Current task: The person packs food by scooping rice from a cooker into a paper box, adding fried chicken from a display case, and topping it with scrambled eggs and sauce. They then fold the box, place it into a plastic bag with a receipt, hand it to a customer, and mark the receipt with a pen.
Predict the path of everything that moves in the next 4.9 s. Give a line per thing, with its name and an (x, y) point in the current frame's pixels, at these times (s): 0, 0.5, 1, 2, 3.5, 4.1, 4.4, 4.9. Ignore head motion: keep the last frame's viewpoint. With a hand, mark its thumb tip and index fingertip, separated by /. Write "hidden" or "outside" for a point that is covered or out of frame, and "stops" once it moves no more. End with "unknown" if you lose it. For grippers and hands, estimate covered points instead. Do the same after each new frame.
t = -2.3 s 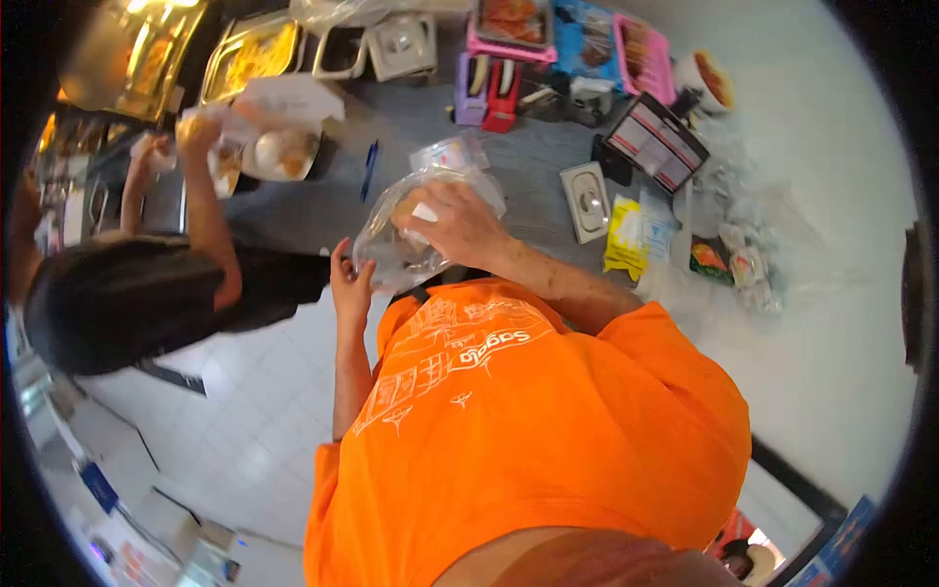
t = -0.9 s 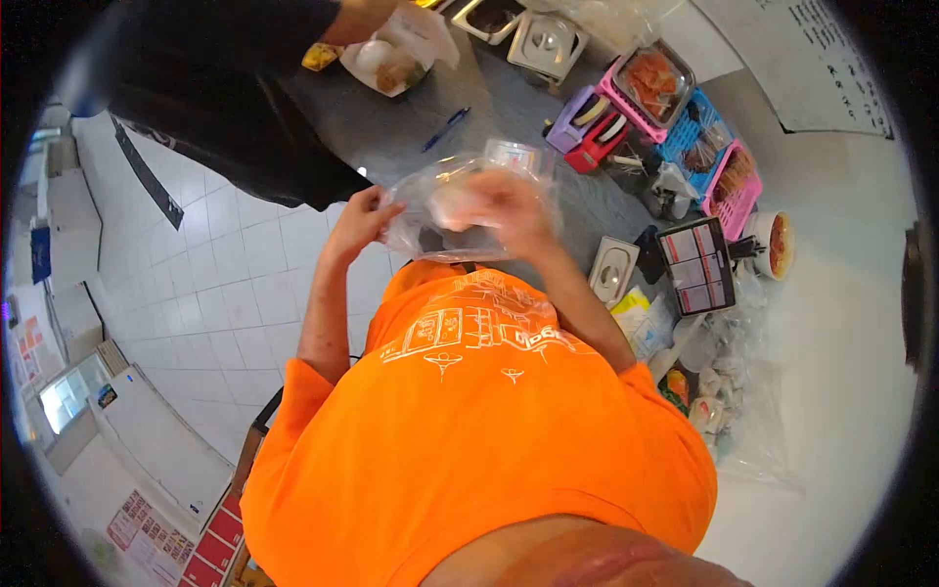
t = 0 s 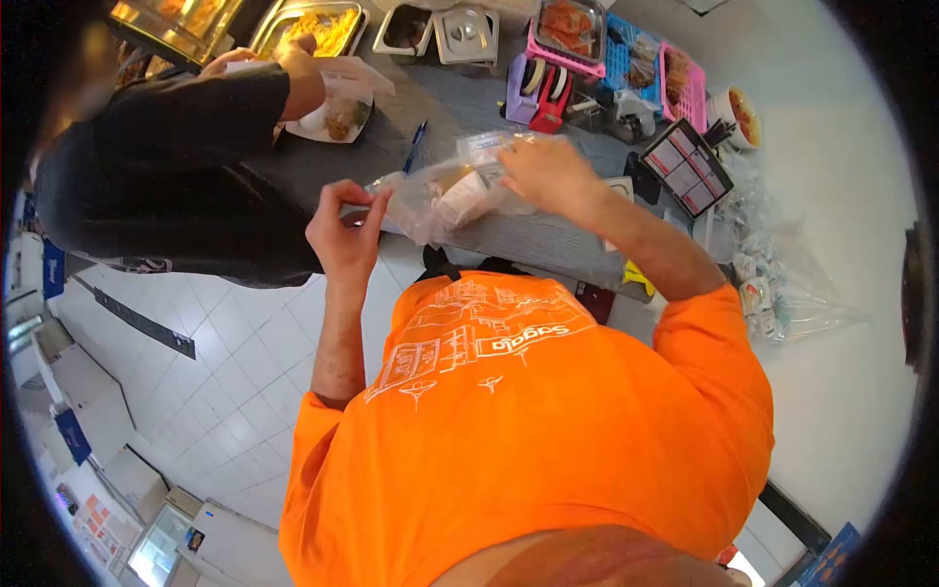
clear plastic bag: (440, 198) (460, 167) (484, 156) (524, 201) (481, 201) (496, 173) (521, 156) (540, 138)
brown paper food box: (462, 195) (464, 197) (524, 177) (528, 208) (508, 196) (516, 183) hidden hidden
left hand: (379, 203)/(352, 186) (456, 211)/(438, 172) (500, 114)/(518, 118) (549, 216)/(533, 199) (512, 215)/(519, 224) (521, 199)/(519, 208) (522, 195)/(520, 193) (534, 190)/(523, 183)
right hand: (514, 187)/(512, 167) (463, 188)/(469, 145) (565, 196)/(584, 160) (580, 89)/(576, 90) (524, 219)/(519, 220) (533, 218)/(533, 215) (538, 200)/(540, 198) (627, 315)/(632, 313)

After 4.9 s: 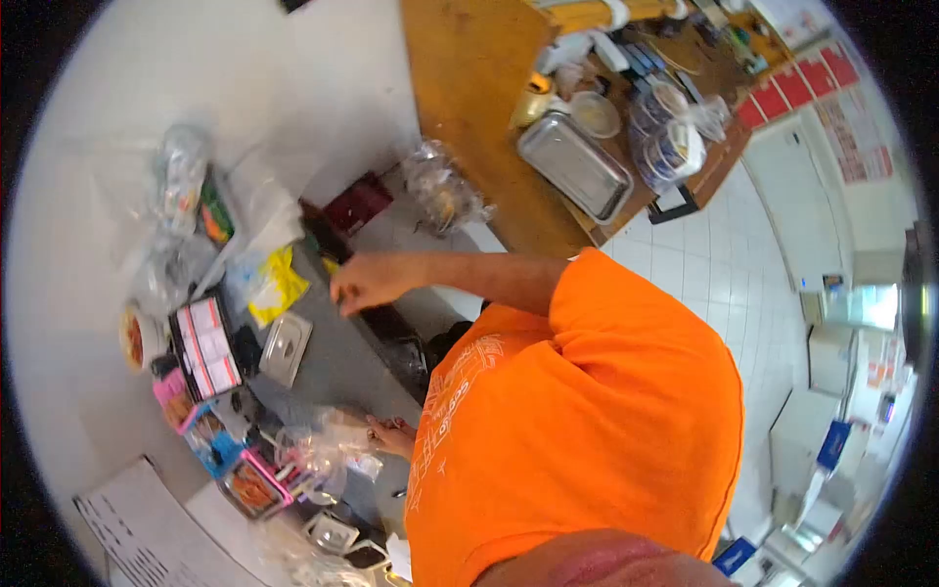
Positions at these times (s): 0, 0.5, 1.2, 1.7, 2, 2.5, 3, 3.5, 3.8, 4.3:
clear plastic bag: (335, 445) (332, 444) (332, 444) (332, 444) (332, 444) (332, 444) (366, 443) (417, 481) stops
brown paper food box: hidden hidden hidden hidden hidden hidden (378, 441) (398, 457) stops
white paper receipt: hidden hidden (686, 12) (672, 4) (663, 48) (380, 467) (431, 577) (333, 513) (343, 500) (373, 497)
left hand: (367, 419)/(371, 425) (461, 229)/(459, 235) (496, 237)/(494, 238) (471, 290)/(471, 291) (521, 228)/(512, 223) (354, 465)/(339, 442) (438, 530)/(421, 519) (361, 483)/(352, 466) (361, 471)/(354, 457) (378, 463)/(367, 452)
right hand: (350, 312)/(342, 297) (635, 29)/(631, 28) (667, 28)/(662, 33) (672, 10)/(677, 12) (658, 57)/(658, 56) (429, 378)/(424, 378) (367, 439)/(363, 441) (316, 469)/(320, 464) (327, 450)/(322, 446) (332, 455)/(334, 452)

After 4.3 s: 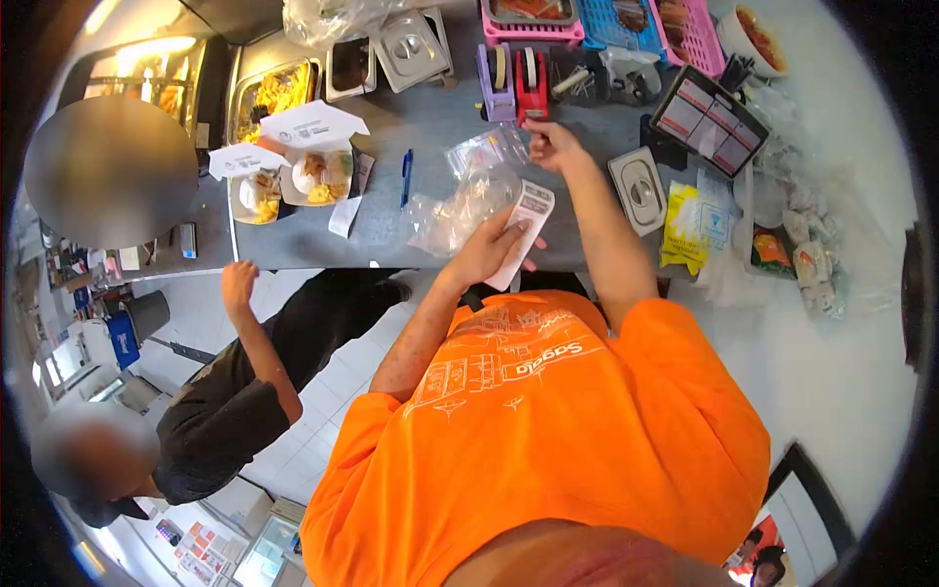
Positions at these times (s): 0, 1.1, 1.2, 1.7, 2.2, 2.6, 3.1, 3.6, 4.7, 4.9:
clear plastic bag: (462, 214) (462, 214) (462, 214) (444, 217) (456, 222) (463, 229) (478, 223) (471, 223) (713, 539) outside
brown paper food box: (486, 201) hidden hidden (478, 212) (489, 218) hidden hidden hidden hidden outside
white paper receipt: (521, 232) (476, 235) (479, 233) (476, 227) (492, 216) (489, 216) (484, 221) (487, 235) outside outside
left hand: (527, 228)/(539, 217) (485, 218)/(489, 184) (489, 219)/(493, 188) (439, 260)/(439, 256) (471, 254)/(475, 250) (475, 258)/(478, 246) (465, 276)/(478, 267) (469, 269)/(474, 267) (696, 582)/(723, 563) outside
right hand: (528, 123)/(528, 126) (567, 143)/(563, 146) (548, 170)/(541, 171) (504, 181)/(499, 183) (492, 165)/(499, 146) (496, 87)/(501, 96) (522, 131)/(524, 128) (476, 278)/(475, 286) (674, 568)/(694, 558) outside

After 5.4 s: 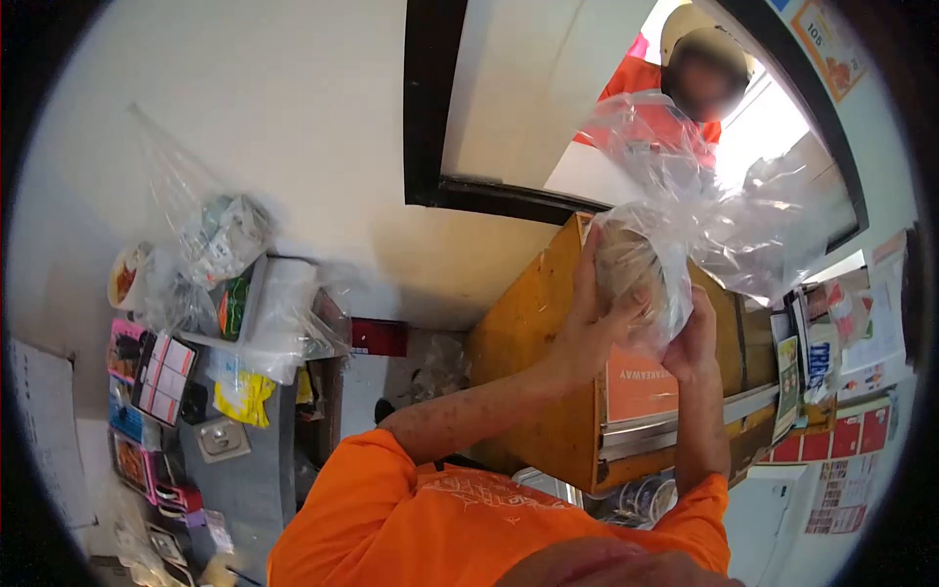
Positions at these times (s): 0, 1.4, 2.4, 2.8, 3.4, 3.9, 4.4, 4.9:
clear plastic bag: (668, 242) (619, 141) hidden hidden hidden hidden hidden hidden
brown paper food box: (634, 271) (611, 166) hidden hidden hidden hidden hidden hidden
white paper receipt: outside outside outside outside (244, 569) stops
left hand: (647, 295)/(599, 228) (613, 180)/(593, 160) outside outside (257, 582)/(242, 578) stops
right hand: (691, 278)/(653, 265) (626, 169)/(644, 156) (314, 579)/(289, 561) (237, 575)/(242, 567) (237, 557)/(241, 559) (234, 568)/(243, 571) (216, 542)/(231, 561) (233, 566)/(244, 574)

